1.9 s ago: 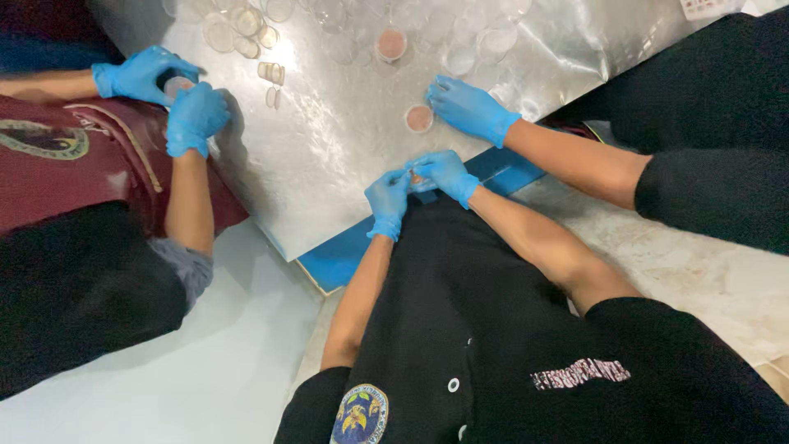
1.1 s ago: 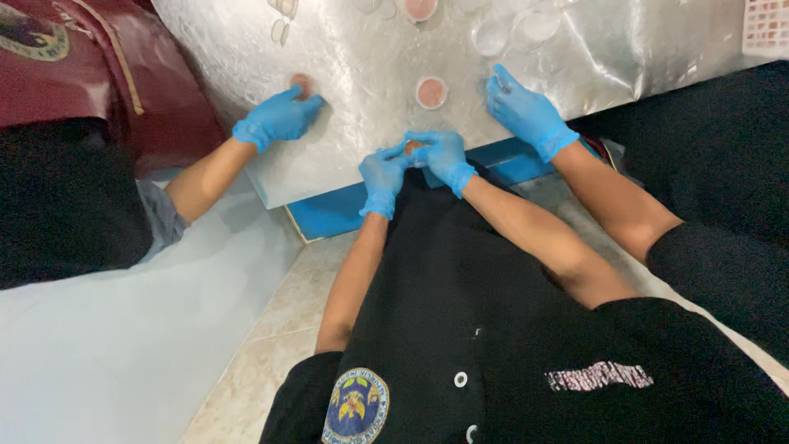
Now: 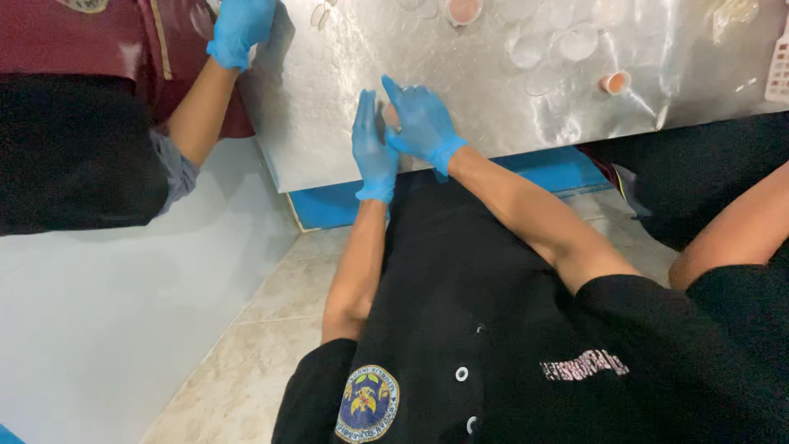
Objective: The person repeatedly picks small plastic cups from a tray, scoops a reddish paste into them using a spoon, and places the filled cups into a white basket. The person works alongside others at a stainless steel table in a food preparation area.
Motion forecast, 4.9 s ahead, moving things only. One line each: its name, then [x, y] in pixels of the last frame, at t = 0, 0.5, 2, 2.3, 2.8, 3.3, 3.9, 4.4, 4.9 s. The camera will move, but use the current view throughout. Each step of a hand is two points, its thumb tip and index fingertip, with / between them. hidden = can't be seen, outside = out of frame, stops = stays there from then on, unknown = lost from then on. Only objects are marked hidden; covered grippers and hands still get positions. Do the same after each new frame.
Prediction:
wide lidded sauce cup: [391, 117] [467, 128] [582, 111] stops
wide lidded sauce cup: [392, 113] [468, 125] [589, 107] [577, 113] [584, 109] stops
wide lidded sauce cup: [464, 9] outside [526, 112] stops
wide lidded sauce cup: hidden [387, 81] [387, 81] [387, 81] [382, 79] [411, 145] [411, 144] [412, 127] [428, 123]
wide lidded sauce cup: hidden hidden hidden outside outside outside [374, 135] [422, 123] [416, 133]
left hand: [391, 126]/[379, 97] [490, 22]/outside [527, 137]/[529, 76] [457, 136]/[435, 93] [392, 83]/[362, 61] [408, 139]/[403, 130] [427, 162]/[398, 125] [430, 139]/[401, 99] [427, 134]/[422, 97]
right hand: [392, 129]/[387, 84] [462, 132]/[468, 103] [559, 147]/[600, 111] [558, 129]/[583, 85] [486, 139]/[496, 111] [419, 137]/[422, 137] [413, 83]/[399, 66] [448, 114]/[445, 87] [435, 129]/[423, 93]

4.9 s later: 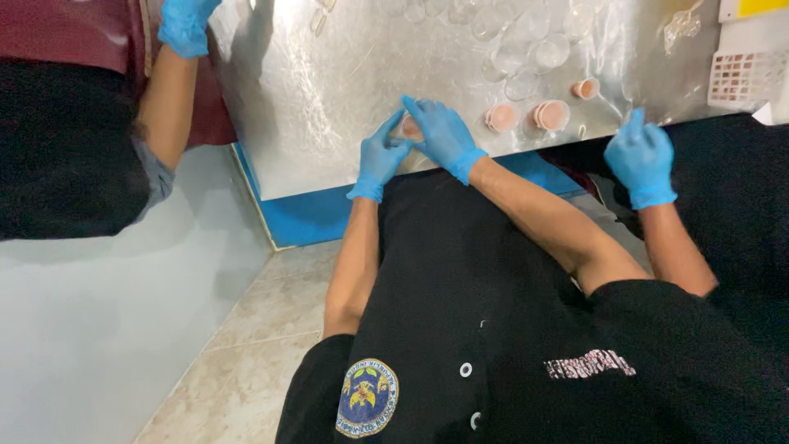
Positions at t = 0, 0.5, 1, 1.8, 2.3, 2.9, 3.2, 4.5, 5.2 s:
wide lidded sauce cup: [409, 130] [416, 136] [428, 149] [435, 135] [430, 135] [440, 95] hidden hidden [616, 65]
wide lidded sauce cup: [413, 125] [433, 129] [455, 142] [464, 132] [447, 131] [449, 92] hidden hidden [624, 63]
small lidded sauce cup: hidden outside outside outside outside [320, 96] [352, 139] [348, 151] [413, 126]
left hand: [408, 141]/[402, 105] [413, 138]/[407, 117] [417, 152]/[409, 142] [424, 133]/[413, 124] [423, 131]/[412, 123] [379, 100]/[373, 78] [360, 132]/[345, 115] [356, 153]/[342, 133] [403, 147]/[394, 110]
right hand: [415, 135]/[403, 100] [423, 133]/[431, 110] [424, 151]/[418, 123] [430, 139]/[422, 109] [427, 137]/[418, 110] [439, 91]/[438, 56] [414, 116]/[426, 73] [579, 67]/[606, 31] [422, 152]/[409, 113]

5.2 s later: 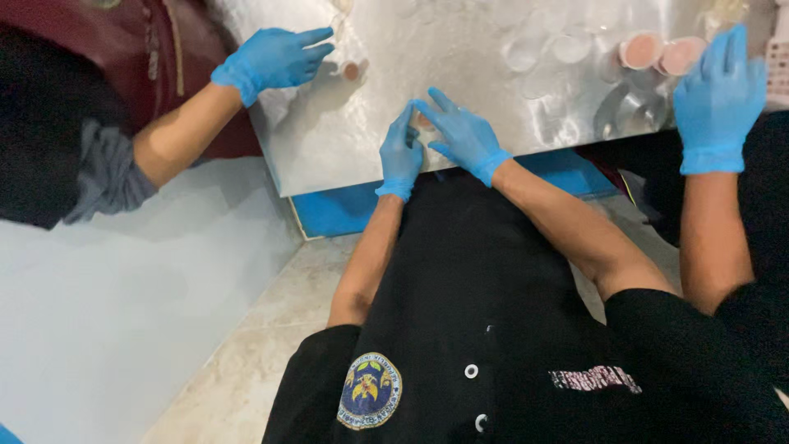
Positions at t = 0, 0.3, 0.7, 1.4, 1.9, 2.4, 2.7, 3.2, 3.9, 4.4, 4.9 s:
small lidded sauce cup: [424, 121] [407, 100] [397, 107] [469, 116] [525, 96] stops
small lidded sauce cup: [351, 72] [351, 72] [396, 104] [469, 112] [530, 93] stops
small lidded sauce cup: hidden hidden hidden hidden hidden hidden hidden [362, 72] [357, 139] [350, 132] [341, 124]
left hand: [418, 142]/[408, 105] [379, 75]/[339, 54] [410, 103]/[408, 94] [481, 113]/[482, 83] [412, 113]/[409, 87] [316, 136]/[322, 146] [320, 135]/[325, 146] [324, 138]/[328, 145] [366, 121]/[365, 105] [341, 102]/[347, 92] [336, 108]/[339, 100]
right hand: [436, 146]/[422, 107] [409, 107]/[404, 82] [403, 108]/[394, 90] [467, 106]/[468, 85] [511, 98]/[546, 52] [433, 149]/[427, 103] [438, 148]/[429, 101] [414, 127]/[422, 65] [367, 151]/[346, 98] [429, 139]/[422, 70] [429, 131]/[422, 75]

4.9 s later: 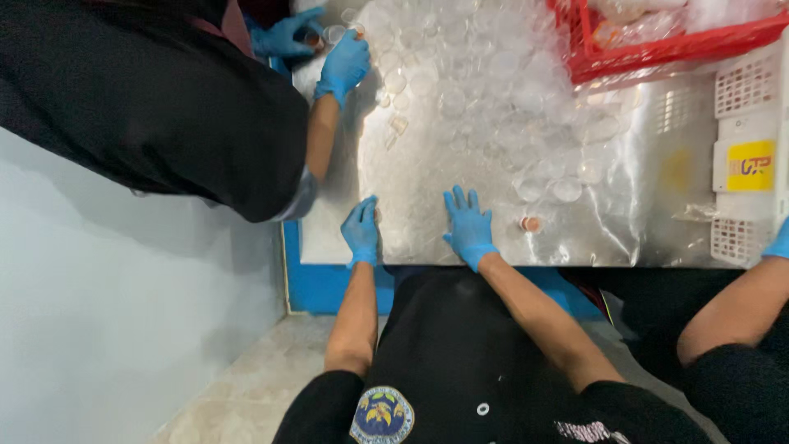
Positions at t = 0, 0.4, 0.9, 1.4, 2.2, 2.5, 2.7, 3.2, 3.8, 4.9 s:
small lidded sauce cup: hidden hidden [351, 61] [373, 104] [451, 234] [515, 215] [515, 215] [515, 215] [515, 215] [486, 228]
small lidded sauce cup: hidden [357, 111] [357, 111] [357, 111] [357, 111] [457, 235] [453, 237] [447, 220] [448, 212] [487, 226]
left hand: [371, 202]/[374, 197] [332, 233]/[333, 232] [340, 235]/[343, 239] [340, 236]/[340, 236] [454, 229]/[455, 220] [457, 237]/[460, 221] [451, 240]/[455, 224] [446, 213]/[443, 206] [445, 200]/[440, 199] [493, 228]/[489, 218]
right hand: [443, 236]/[445, 192] [427, 173]/[428, 157] [345, 71]/[335, 38] [374, 115]/[375, 98] [467, 246]/[460, 231] [462, 250]/[452, 242] [459, 239]/[454, 229] [447, 211]/[447, 210] [446, 199]/[442, 192] [480, 232]/[485, 227]

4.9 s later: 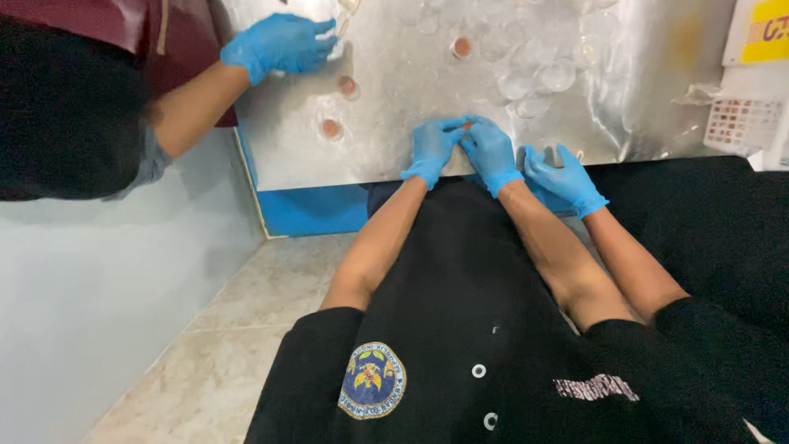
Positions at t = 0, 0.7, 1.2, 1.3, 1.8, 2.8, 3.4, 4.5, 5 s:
small lidded sauce cup: [330, 128] [330, 128] [391, 130] [402, 131] [458, 132] [576, 124] hidden hidden hidden
small lidded sauce cup: [467, 127] [482, 126] [500, 125] [500, 125] hidden hidden hidden hidden hidden
small lidded sauce cup: [467, 125] [481, 124] [500, 123] [500, 123] hidden hidden hidden hidden hidden
small lidded sauce cup: [461, 48] [461, 48] [425, 101] [418, 106] [467, 130] [631, 118] [631, 118] hidden hidden
small lidded sauce cup: [348, 86] [348, 86] [352, 83] [357, 88] [456, 131] [453, 138] [473, 139] [506, 133] [595, 110]
small lidded sauce cup: hidden hidden hidden hidden [358, 66] [358, 66] [358, 66] [509, 131] [603, 109]
left hand: [472, 126]/[467, 115] [356, 134]/[323, 108] [366, 79]/[346, 51] [371, 83]/[357, 60] [460, 124]/[466, 97] [457, 144]/[459, 108] [384, 92]/[341, 59] [436, 136]/[444, 117] [407, 124]/[416, 113]
right hand: [458, 131]/[464, 125] [440, 112]/[449, 93] [422, 96]/[422, 79] [409, 108]/[409, 88] [451, 131]/[459, 102] [509, 143]/[535, 121] [465, 142]/[470, 120] [498, 127]/[504, 110] [581, 105]/[631, 72]

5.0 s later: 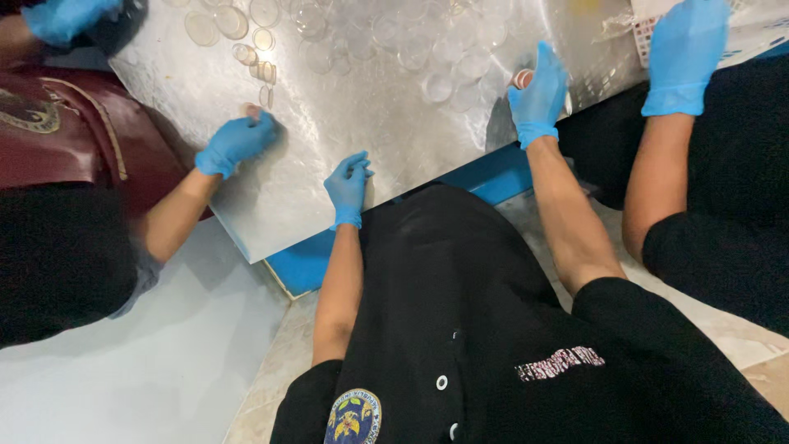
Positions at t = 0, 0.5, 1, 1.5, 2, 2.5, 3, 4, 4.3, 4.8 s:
small lidded sauce cup: [253, 113] [253, 113] [284, 199] [245, 233] [261, 228] stops
left hand: [360, 158]/[365, 145] [342, 144]/[299, 129] [321, 168]/[293, 156] [269, 202]/[248, 194] [260, 212]/[253, 203] [245, 232]/[218, 237] [256, 212]/[215, 233] [263, 214]/[234, 229] [265, 214]/[238, 227] [271, 213]/[243, 225]
right hand: [508, 80]/[538, 35] [409, 174]/[388, 149] [397, 162]/[383, 145] [376, 145]/[374, 135] [366, 137]/[371, 131] [377, 132]/[382, 131] [362, 134]/[367, 132] [213, 25]/[201, 4] [128, 15]/outside [138, 58]/outside

